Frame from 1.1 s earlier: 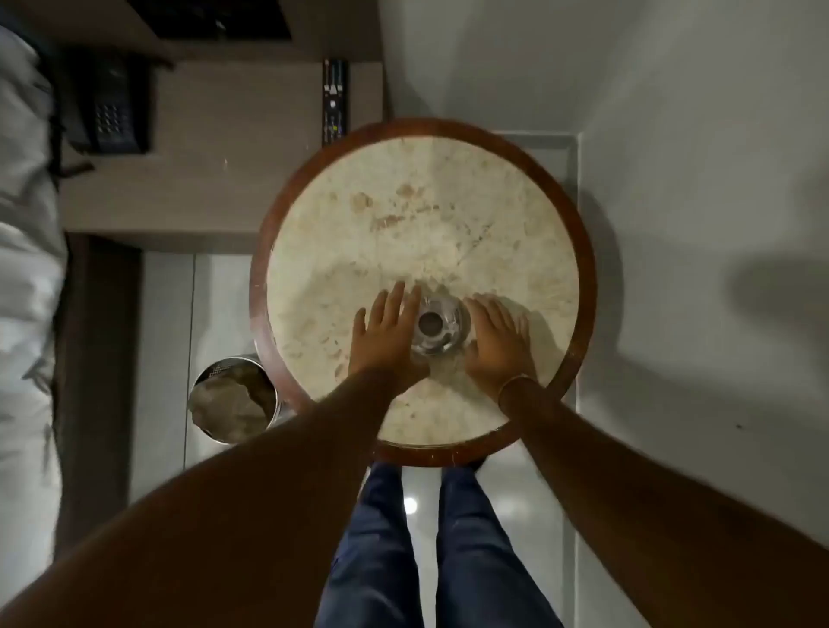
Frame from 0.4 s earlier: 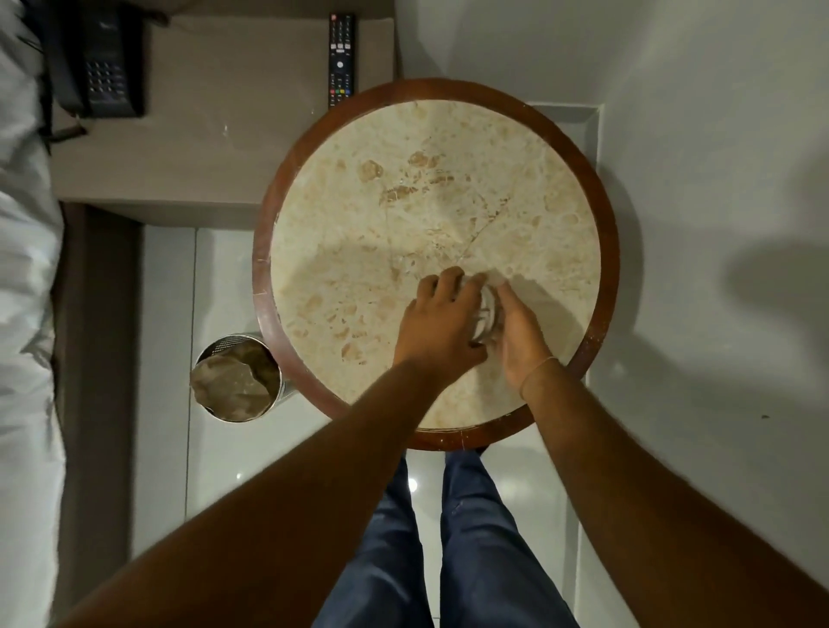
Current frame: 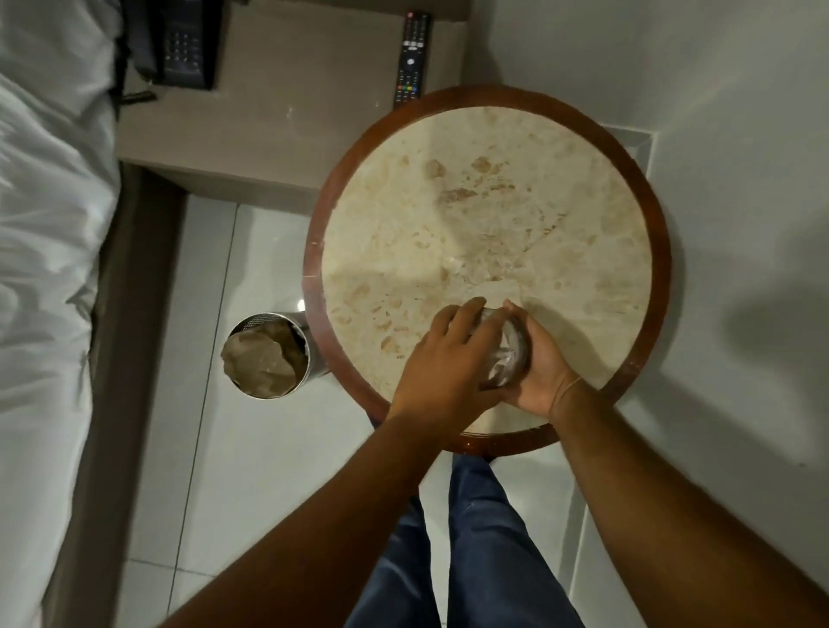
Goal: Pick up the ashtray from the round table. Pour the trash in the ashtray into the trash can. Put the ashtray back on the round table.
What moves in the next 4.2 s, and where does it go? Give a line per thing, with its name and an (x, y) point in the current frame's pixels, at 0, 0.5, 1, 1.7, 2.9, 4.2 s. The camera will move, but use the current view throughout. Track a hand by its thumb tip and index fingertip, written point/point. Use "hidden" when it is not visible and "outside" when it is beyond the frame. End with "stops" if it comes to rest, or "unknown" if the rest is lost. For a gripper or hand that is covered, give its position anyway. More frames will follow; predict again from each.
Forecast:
steel ashtray lid with center hole: (494, 347) (284, 459) (249, 480) (248, 496) (218, 475) (416, 332)
round steel ashtray bowl: (513, 348) (302, 335) (209, 389) (166, 388) (148, 372) (439, 329)
left hand: (508, 388)/(497, 305) (321, 462)/(269, 420) (282, 466)/(228, 459) (273, 477)/(220, 479) (240, 453)/(198, 467) (456, 367)/(421, 282)
right hand: (507, 303)/(469, 320) (276, 295)/(297, 314) (187, 407)/(207, 367) (153, 410)/(159, 367) (139, 399)/(147, 358) (449, 297)/(410, 313)

